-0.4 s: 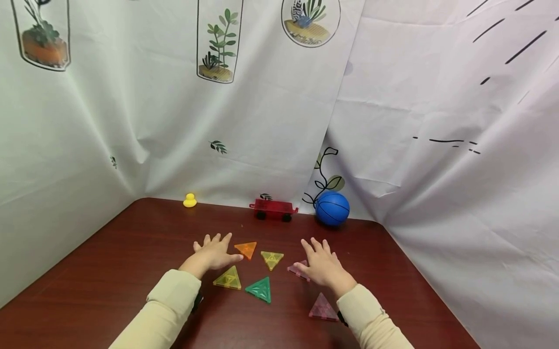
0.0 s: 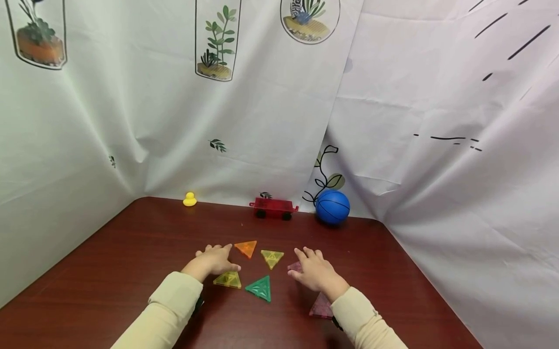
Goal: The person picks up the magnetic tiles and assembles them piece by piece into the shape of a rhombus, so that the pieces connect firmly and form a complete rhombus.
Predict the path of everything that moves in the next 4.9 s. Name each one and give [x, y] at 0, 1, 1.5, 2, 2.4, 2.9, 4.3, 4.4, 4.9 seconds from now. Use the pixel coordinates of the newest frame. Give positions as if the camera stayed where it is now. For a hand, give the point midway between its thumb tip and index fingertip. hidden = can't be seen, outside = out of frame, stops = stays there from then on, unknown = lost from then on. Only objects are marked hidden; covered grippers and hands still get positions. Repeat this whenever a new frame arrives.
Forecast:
yellow triangular magnetic tile: [229, 280] [226, 282] [224, 282] [236, 272] [248, 270] [255, 273] stops
left hand: [229, 261] [232, 283] [229, 281] [230, 268] [242, 266] [250, 270] [242, 255] stops
right hand: [288, 265] [265, 298] stops

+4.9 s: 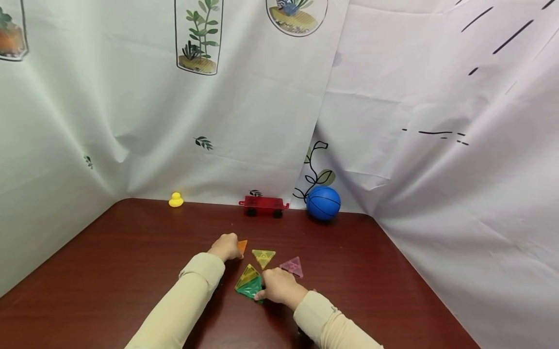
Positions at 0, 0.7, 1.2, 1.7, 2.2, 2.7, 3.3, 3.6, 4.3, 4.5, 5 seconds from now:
orange triangular magnetic tile: [242, 247] [243, 244] [234, 245] [224, 246] [228, 252] [231, 261] [232, 282] [238, 285] [249, 292] [250, 291] [251, 288]
left hand: [235, 256] [235, 254] [222, 246] [213, 248] [217, 254] [221, 262] [226, 285] unknown
right hand: [254, 301] [255, 301] [255, 301] [255, 301] [256, 300] [256, 300] [253, 291] [250, 278] [248, 276] [249, 276] [252, 283]

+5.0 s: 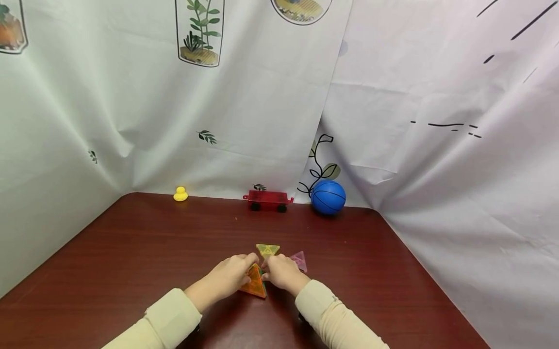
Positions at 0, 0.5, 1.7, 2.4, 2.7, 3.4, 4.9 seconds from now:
orange triangular magnetic tile: [254, 284] [251, 286] [242, 285] [246, 287] [246, 287] [256, 285] [256, 285]
yellow triangular magnetic tile: [267, 250] [267, 250] [263, 252] [266, 250] [271, 248] [295, 253] [328, 305]
left hand: [248, 278] [244, 274] [241, 276] [245, 276] [247, 278] [271, 283] [302, 303]
right hand: [256, 278] [262, 275] [262, 263] [269, 255] [272, 250] [296, 255] [327, 306]

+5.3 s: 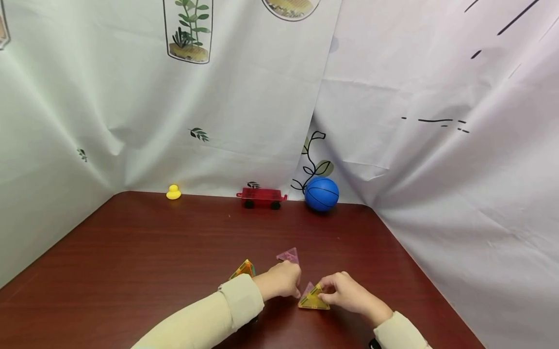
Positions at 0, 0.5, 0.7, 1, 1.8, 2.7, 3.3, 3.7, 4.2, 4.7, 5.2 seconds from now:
pink triangular magnetic tile: [289, 255] [289, 255] [289, 255] [289, 255] [286, 259] [297, 259] [314, 267] [321, 276] [322, 286] stops
left hand: [293, 299] [303, 309] [306, 310] [306, 310] [301, 315] [300, 314] stops
right hand: [314, 301] [314, 303] [318, 295] [313, 272] [287, 261] [297, 260] [315, 268] [320, 277] [322, 288] [319, 295] [318, 299]

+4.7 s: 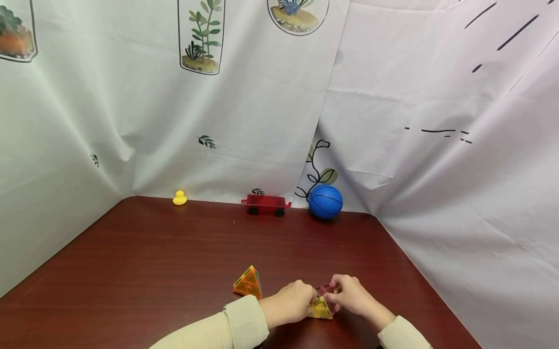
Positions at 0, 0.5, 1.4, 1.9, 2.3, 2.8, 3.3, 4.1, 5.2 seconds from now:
yellow triangular magnetic tile: [321, 309] [320, 309] [319, 308] [318, 307] [317, 307] [316, 305] [314, 298] [303, 292] [288, 290]
pink triangular magnetic tile: [326, 291] [325, 291] hidden hidden hidden hidden [311, 284] [298, 279] [283, 276]
pink triangular magnetic tile: hidden hidden hidden [311, 296] [311, 295] [309, 294] [306, 291] [293, 286] [279, 284]
left hand: [306, 317] [306, 314] [307, 311] [285, 276] [259, 274] [243, 284] [244, 284] [250, 285] [252, 286]
right hand: [324, 299] [323, 304] [326, 310] [320, 308] [317, 308] [315, 306] [313, 299] [300, 291] [286, 288]

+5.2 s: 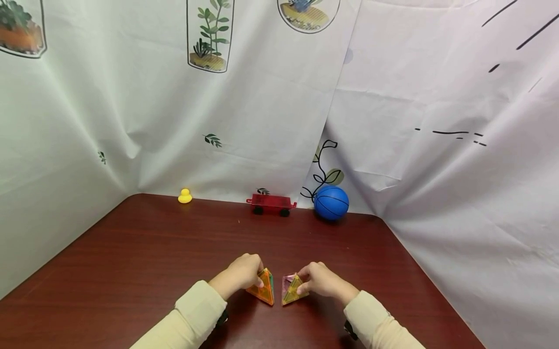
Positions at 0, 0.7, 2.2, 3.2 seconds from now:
yellow triangular magnetic tile: [294, 292] [289, 292] [282, 289] [283, 288]
right hand: [293, 290] [285, 291] [276, 285] [283, 276]

